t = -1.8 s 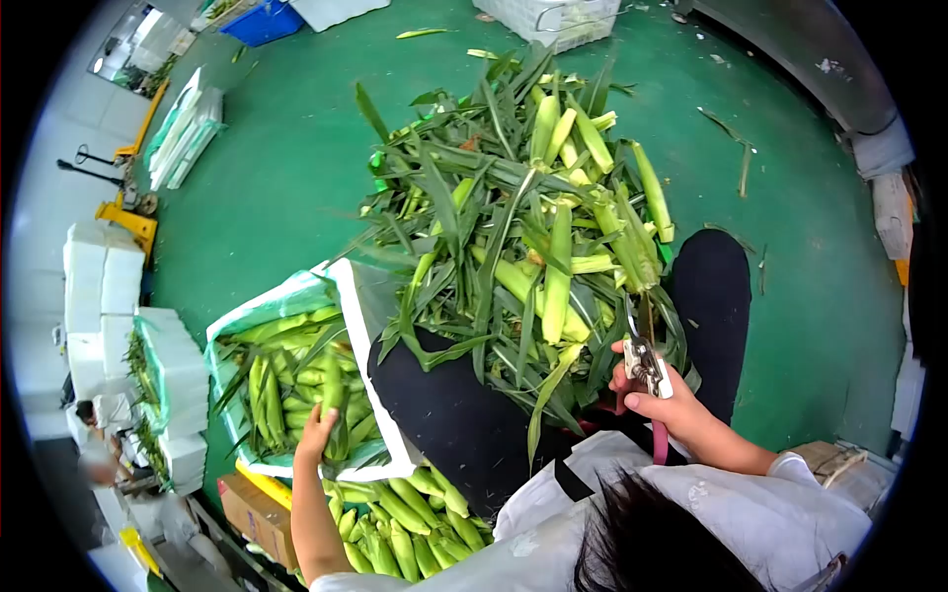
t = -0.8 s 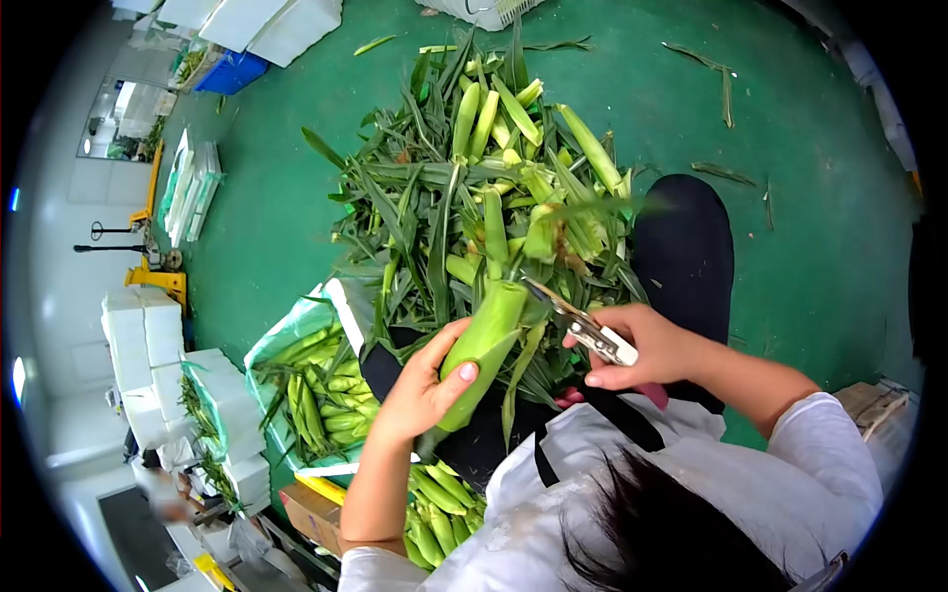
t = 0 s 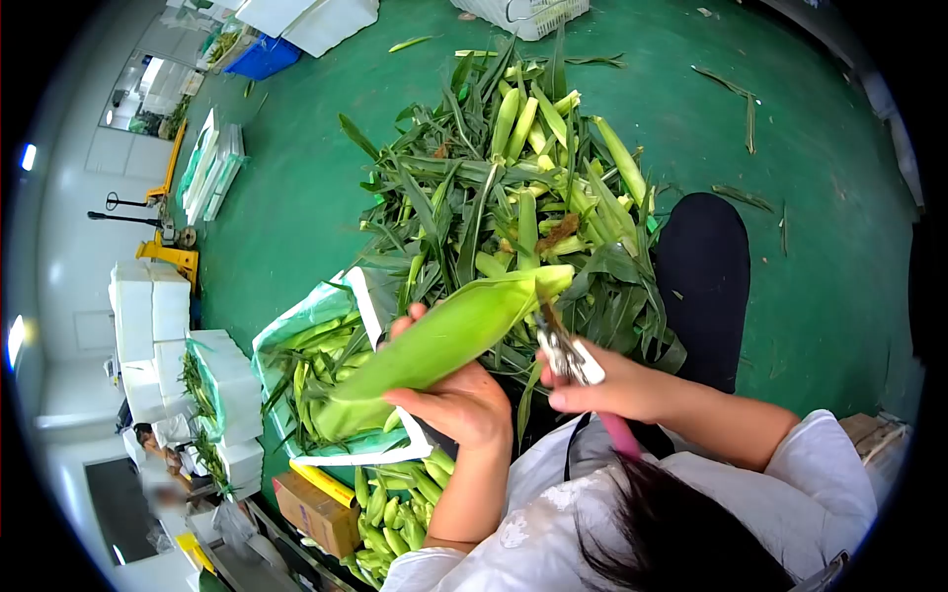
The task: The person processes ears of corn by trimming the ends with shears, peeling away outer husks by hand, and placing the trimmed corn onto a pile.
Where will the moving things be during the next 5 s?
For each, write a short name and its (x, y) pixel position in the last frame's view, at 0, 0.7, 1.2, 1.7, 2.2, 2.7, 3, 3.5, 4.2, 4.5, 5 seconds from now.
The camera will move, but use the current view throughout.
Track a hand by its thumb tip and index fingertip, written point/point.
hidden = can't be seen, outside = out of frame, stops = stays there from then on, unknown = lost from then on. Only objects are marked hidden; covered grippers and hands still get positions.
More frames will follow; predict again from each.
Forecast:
pruning shears with pink handles: (570, 360) (588, 314) (561, 370) (565, 353) (554, 388) (577, 374) (535, 410) (591, 342) (608, 381) (623, 356) (566, 331)
ear of corn: (444, 334) (440, 333) (440, 370) (386, 568) hidden hidden hidden hidden hidden hidden hidden
ear of corn: hidden hidden hidden hidden hidden (329, 398) (396, 402) (528, 336) (524, 390) (444, 341) (457, 331)
left hand: (382, 398)/(393, 323) (385, 349)/(404, 318) (403, 352)/(430, 315) (365, 572)/(369, 563) (394, 393)/(394, 378) (341, 401)/(319, 393) (346, 387)/(405, 361) (525, 384)/(489, 336) (520, 428)/(521, 363) (415, 337)/(432, 299) (419, 347)/(429, 320)
right hand: (552, 402)/(541, 362) (553, 348)/(562, 277) (550, 400)/(542, 361) (550, 380)/(553, 354) (543, 417)/(546, 387) (564, 394)/(563, 374) (526, 443)/(516, 372) (572, 389)/(584, 311) (608, 429)/(588, 384) (610, 412)/(587, 359) (537, 362)/(551, 320)

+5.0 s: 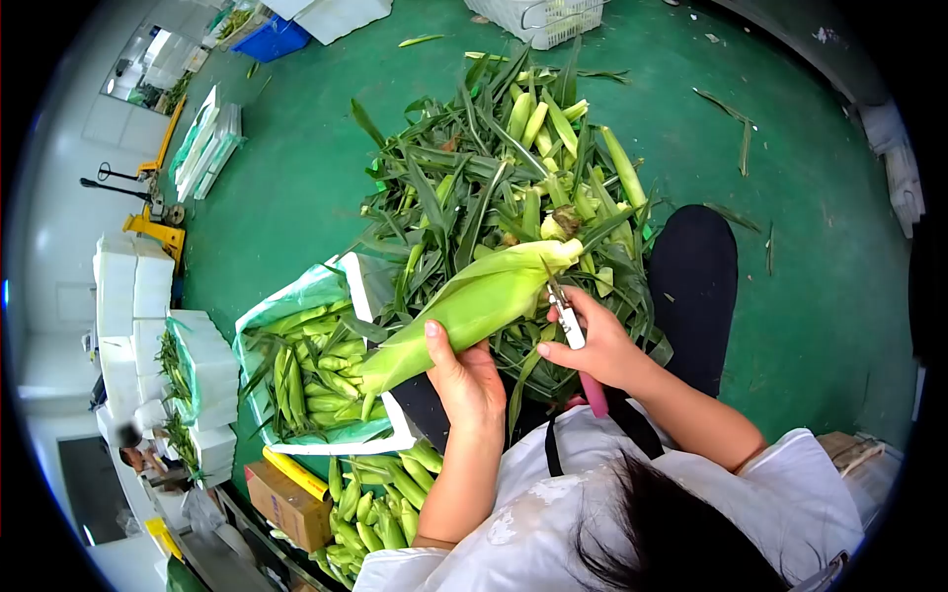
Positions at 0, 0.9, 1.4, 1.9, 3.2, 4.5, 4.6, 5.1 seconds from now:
pruning shears with pink handles: (567, 321) (562, 324) (557, 360) (568, 358) (474, 398) (560, 337) (582, 341) (596, 357)
ear of corn: (462, 314) (451, 319) (458, 332) (460, 334) outside hidden hidden hidden
left hand: (427, 325)/(434, 302) (415, 323)/(428, 302) (454, 323)/(448, 312) (427, 330)/(449, 309) (335, 440)/(337, 430) (492, 396)/(452, 348) (496, 407)/(481, 355) (503, 374)/(496, 327)
right hand: (539, 348)/(552, 311) (551, 370)/(548, 328) (547, 387)/(541, 334) (555, 386)/(547, 344) (488, 441)/(478, 409) (557, 375)/(551, 308) (585, 380)/(573, 328) (592, 403)/(560, 366)

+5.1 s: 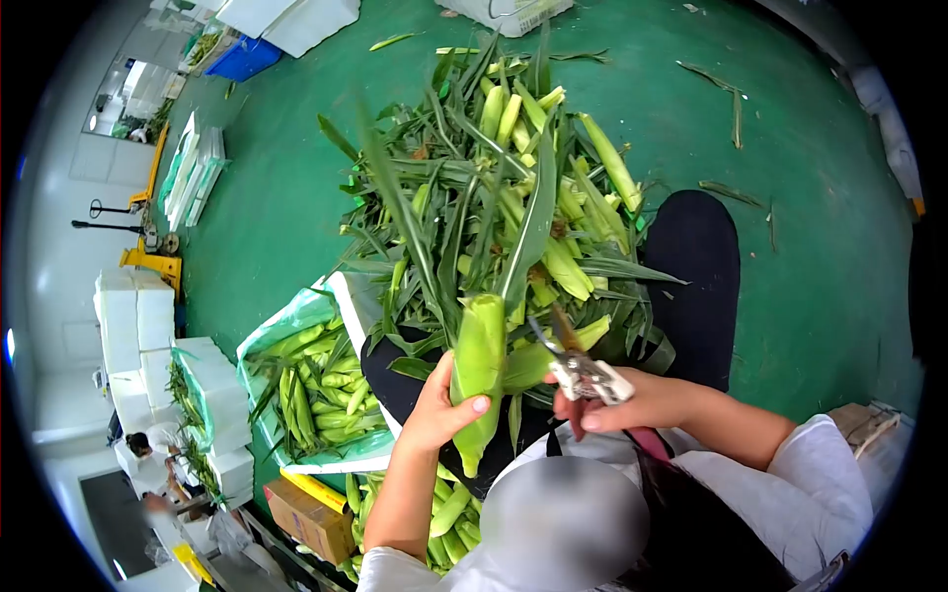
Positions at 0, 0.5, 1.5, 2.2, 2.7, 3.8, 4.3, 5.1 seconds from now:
pruning shears with pink handles: (587, 376) (573, 391) (549, 338) (661, 347) (471, 392) (494, 398) (537, 368) (593, 373)
ear of corn: (478, 377) (388, 335) (517, 360) (568, 369) outside hidden hidden hidden
ear of corn: hidden hidden hidden hidden hidden (309, 395) (440, 411) (471, 432)
left hand: (489, 399)/(482, 346) (377, 337)/(370, 306) (466, 340)/(518, 331) (552, 392)/(484, 300) outside (303, 402)/(309, 401) (420, 464)/(444, 393) (422, 398)/(519, 400)
right hand: (584, 429)/(550, 386) (563, 446)/(539, 393) (512, 388)/(527, 309) (575, 396)/(629, 268) (472, 417)/(470, 396) (483, 428)/(493, 395) (524, 413)/(514, 344) (600, 391)/(570, 351)

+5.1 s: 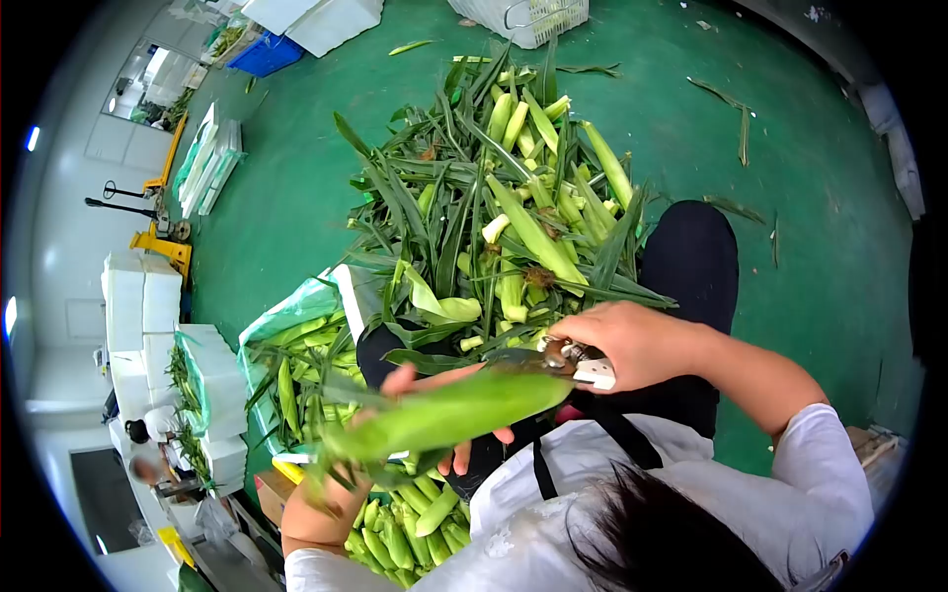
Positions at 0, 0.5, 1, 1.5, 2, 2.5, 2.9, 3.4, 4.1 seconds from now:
pruning shears with pink handles: (578, 367) (556, 368) (531, 381) (556, 354) (574, 358) (548, 364) (502, 411) (546, 360) (457, 387)
ear of corn: (452, 413) (452, 329) (439, 350) (432, 360) (473, 399) (419, 426) outside hidden hidden
ear of corn: (287, 395) (287, 395) (287, 395) (287, 395) (287, 395) (287, 395) (287, 395) (282, 391) (308, 392)
left hand: (406, 372)/(503, 388) (424, 343)/(434, 312) (408, 350)/(447, 323) (449, 370)/(425, 350) (480, 417)/(480, 376) (388, 431)/(453, 416) outside (283, 405)/(270, 412) (304, 427)/(320, 400)
right hand: (585, 385)/(556, 343) (549, 397)/(543, 357) (525, 411)/(524, 341) (537, 399)/(535, 325) (572, 403)/(564, 377) (532, 401)/(529, 380) (522, 458)/(496, 417) (542, 370)/(540, 366) (443, 422)/(454, 376)

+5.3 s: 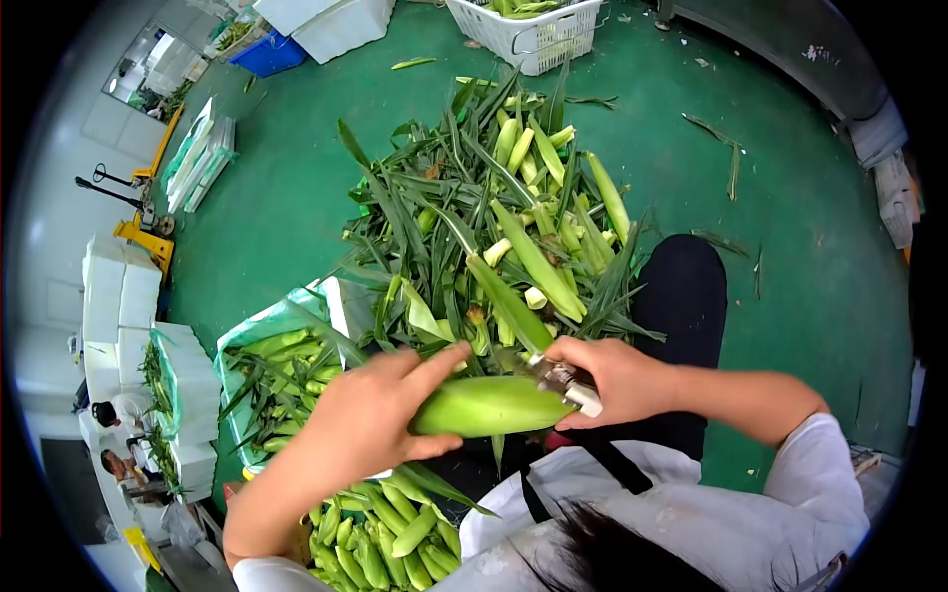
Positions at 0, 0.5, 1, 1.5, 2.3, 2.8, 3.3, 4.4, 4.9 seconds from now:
pruning shears with pink handles: (566, 385) (574, 383) (546, 361) (576, 411) (469, 408) (545, 390) (529, 391) (590, 377) (585, 402)
ear of corn: (481, 406) (444, 374) (475, 362) (490, 426) hidden hidden hidden hidden hidden
ear of corn: hidden hidden hidden hidden hidden hidden (300, 396) (482, 424) (492, 419)
left hand: (443, 443)/(459, 351) (401, 366)/(437, 338) (487, 395)/(452, 354) (480, 459)/(498, 401) outside/(314, 579) (313, 388)/(301, 417) (294, 394)/(303, 389) (464, 437)/(506, 405) (458, 438)/(515, 416)
right hand: (563, 429)/(549, 366) (552, 423)/(546, 377) (533, 413)/(531, 333) (570, 457)/(541, 420) (468, 427)/(468, 415) (534, 406)/(545, 386) (521, 409)/(522, 392) (588, 417)/(571, 370) (583, 454)/(551, 415)

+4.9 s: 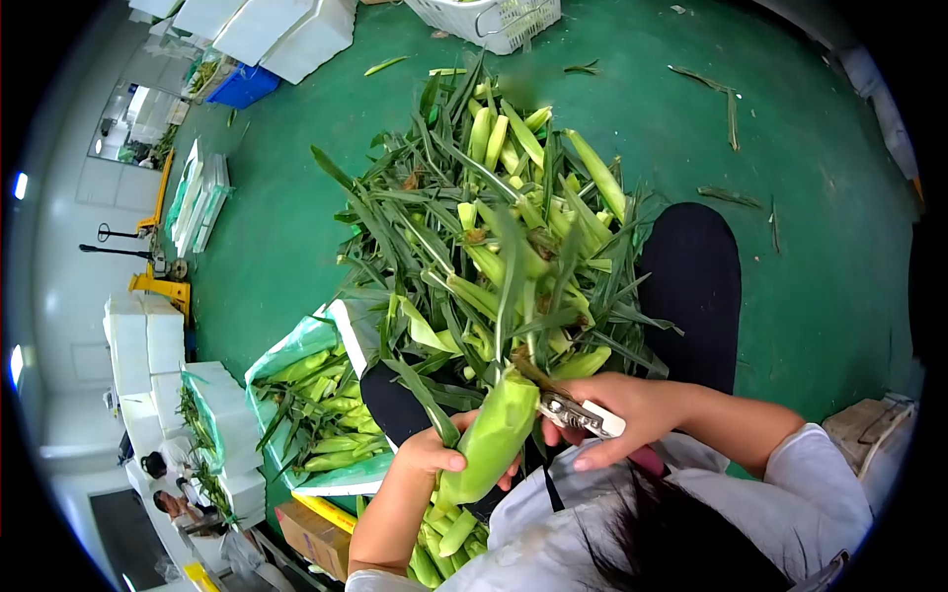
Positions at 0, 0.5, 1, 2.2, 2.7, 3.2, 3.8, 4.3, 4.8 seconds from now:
pruning shears with pink handles: (581, 416) (601, 405) (542, 362) (834, 213) (788, 238) (715, 231) (542, 403) (548, 354) (533, 309)
ear of corn: (492, 437) (381, 376) (404, 396) (698, 247) (724, 333) (666, 324) (380, 525) hidden hidden
green basket heaped with corn husks: (492, 252) (492, 252) (492, 252) (492, 252) (484, 246) (481, 248) (436, 304) (481, 262) (464, 245)
left hand: (455, 462)/(519, 428) (351, 395)/(388, 335) (412, 428)/(378, 371) (336, 360)/(342, 329) (527, 274)/(498, 245) (524, 274)/(493, 234) (369, 536)/(391, 513) (337, 545)/(336, 539) (449, 256)/(422, 238)
right hand: (579, 472)/(548, 431) (602, 463)/(564, 416) (518, 400)/(518, 362) (821, 182)/(789, 143) (792, 257)/(750, 214) (711, 228)/(668, 232) (547, 436)/(534, 422) (567, 364)/(564, 352) (534, 321)/(520, 293)

